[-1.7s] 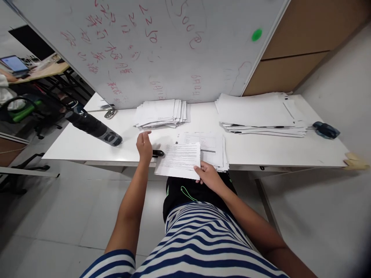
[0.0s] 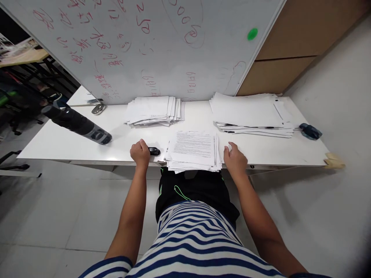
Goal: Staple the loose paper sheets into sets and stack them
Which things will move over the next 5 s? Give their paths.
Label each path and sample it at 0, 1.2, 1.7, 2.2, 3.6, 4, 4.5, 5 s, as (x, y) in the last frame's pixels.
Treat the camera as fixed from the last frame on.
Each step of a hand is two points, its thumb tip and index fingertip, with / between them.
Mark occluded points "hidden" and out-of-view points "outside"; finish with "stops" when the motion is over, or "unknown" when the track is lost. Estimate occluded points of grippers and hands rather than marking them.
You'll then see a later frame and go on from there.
set of sheets with dark photo print: hidden (151, 106) (151, 106) (151, 106) (209, 147) (202, 145) (137, 137) (42, 178)
set of lightly printed white sheets: hidden hidden hidden hidden hidden (213, 151) (190, 150) (145, 90)
left hand: (141, 141)/(147, 148) (155, 118)/(148, 113) (154, 118)/(148, 115) (149, 114)/(147, 117) (205, 166)/(203, 165) (205, 158)/(203, 153) (135, 149)/(130, 145) (50, 194)/(41, 191)
right hand: (226, 148)/(229, 143) (228, 144)/(227, 138) (227, 144)/(227, 138) (227, 144)/(226, 138) (213, 157)/(212, 146) (213, 159)/(207, 159) (208, 150)/(208, 157) (157, 85)/(160, 88)

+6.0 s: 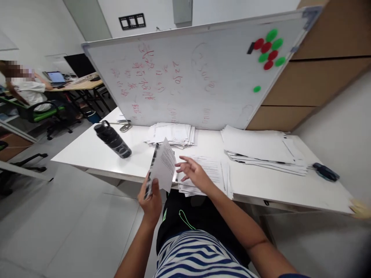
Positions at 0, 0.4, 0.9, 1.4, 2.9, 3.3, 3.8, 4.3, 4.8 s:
set of sheets with dark photo print: (161, 168) (215, 189) (209, 196) (206, 178) (203, 170) (202, 179) (192, 183) (186, 185) (187, 183)
left hand: (158, 182)/(157, 177) (216, 210)/(224, 196) (184, 197)/(181, 193) (187, 183)/(187, 185) (186, 167)/(184, 161) (168, 170)/(166, 163) (168, 171)/(166, 166) (170, 175)/(167, 167) (173, 152)/(173, 154)
right hand: (182, 163)/(180, 154) (229, 191)/(223, 187) (228, 200)/(227, 195) (225, 185)/(224, 181) (222, 180)/(220, 176) (214, 187)/(213, 187) (204, 190)/(202, 190) (198, 189)/(200, 180) (201, 188)/(200, 179)

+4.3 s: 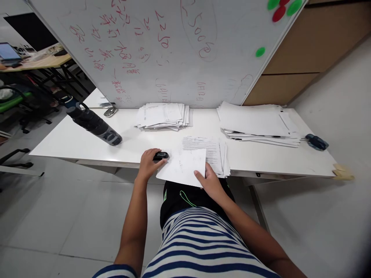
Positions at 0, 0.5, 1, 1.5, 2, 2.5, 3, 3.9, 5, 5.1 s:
black stapler: (159, 156) (162, 156) (152, 156) (163, 157) (166, 154) stops
set of sheets with dark photo print: (183, 167) (184, 164) (188, 162) (188, 164) (202, 162) (204, 152) (202, 154) (207, 149) stops
left hand: (165, 159)/(162, 152) (166, 135)/(166, 137) (172, 139)/(168, 137) (158, 151)/(160, 157) (157, 150)/(159, 156) (157, 150)/(159, 156) (157, 150)/(159, 156) (161, 149)/(160, 153) (174, 117)/(171, 117) (173, 117)/(172, 119)
right hand: (196, 170)/(196, 161) (198, 169)/(197, 160) (198, 170)/(196, 164) (202, 167)/(201, 174) (221, 166)/(216, 165) (220, 157)/(218, 162) (218, 158)/(219, 157) (232, 151)/(234, 145) stops

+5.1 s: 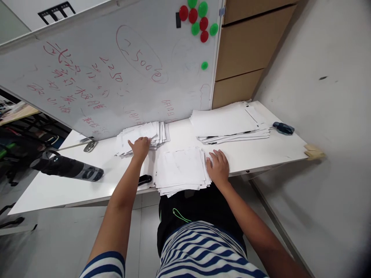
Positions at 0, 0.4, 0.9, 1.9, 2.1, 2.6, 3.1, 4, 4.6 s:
set of lightly printed white sheets: (141, 133) (141, 134) (145, 148) (194, 174) (193, 176) (179, 177) (114, 201) (176, 177) (181, 183)
white sheet with printed lines: hidden hidden hidden (199, 191) (205, 201) (194, 195) (158, 146) (135, 140) (135, 140)
left hand: (148, 140)/(149, 141) (139, 136)/(139, 136) (143, 157)/(140, 159) (185, 188)/(185, 185) (200, 199)/(196, 181) (176, 186)/(173, 177) (96, 215)/(88, 214) (186, 205)/(181, 187) (153, 190)/(147, 180)
right hand: (208, 159)/(209, 154) (209, 159)/(208, 153) (211, 164)/(208, 158) (202, 189)/(198, 186) (201, 192)/(200, 191) (204, 188)/(203, 190) (169, 142)/(172, 146) (184, 194)/(180, 178) (201, 184)/(198, 177)

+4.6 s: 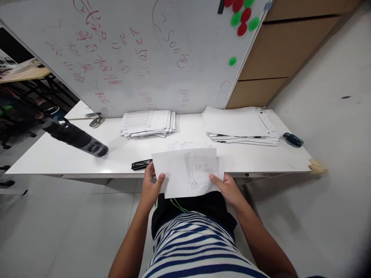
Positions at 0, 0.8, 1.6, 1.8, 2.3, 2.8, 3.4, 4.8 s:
set of lightly printed white sheets: (187, 172) (189, 157) (196, 160) (192, 164) (169, 169) (166, 166) (168, 165) (177, 165)
left hand: (162, 172)/(156, 162) (175, 156)/(170, 152) (156, 162)/(153, 150) (151, 165)/(148, 160) (149, 165)/(145, 162) (143, 147)/(146, 149) (153, 144)/(151, 143) (138, 152)/(141, 154)
right hand: (210, 175)/(206, 169) (204, 158)/(203, 155) (210, 166)/(210, 162) (206, 169)/(205, 164) (182, 171)/(181, 163) (178, 165)/(177, 161) (179, 174)/(178, 170) (192, 168)/(191, 168)

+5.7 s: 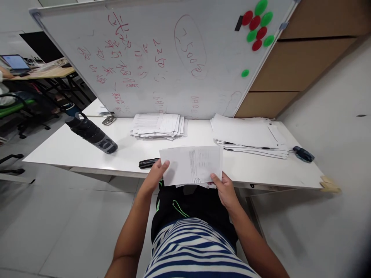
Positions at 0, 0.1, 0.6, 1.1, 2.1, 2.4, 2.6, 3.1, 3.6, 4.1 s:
left hand: (166, 159)/(170, 157) (173, 163)/(175, 160) (180, 163)/(180, 163) (180, 157)/(176, 147) (177, 149)/(175, 146) (163, 128)/(155, 122) (163, 127)/(156, 127) (161, 126)/(156, 129) (157, 125)/(154, 127) (150, 126)/(143, 118)
right hand: (212, 173)/(209, 169) (211, 174)/(209, 169) (209, 171)/(208, 168) (210, 164)/(215, 156) (217, 162)/(218, 156) (220, 160)/(226, 152) stops

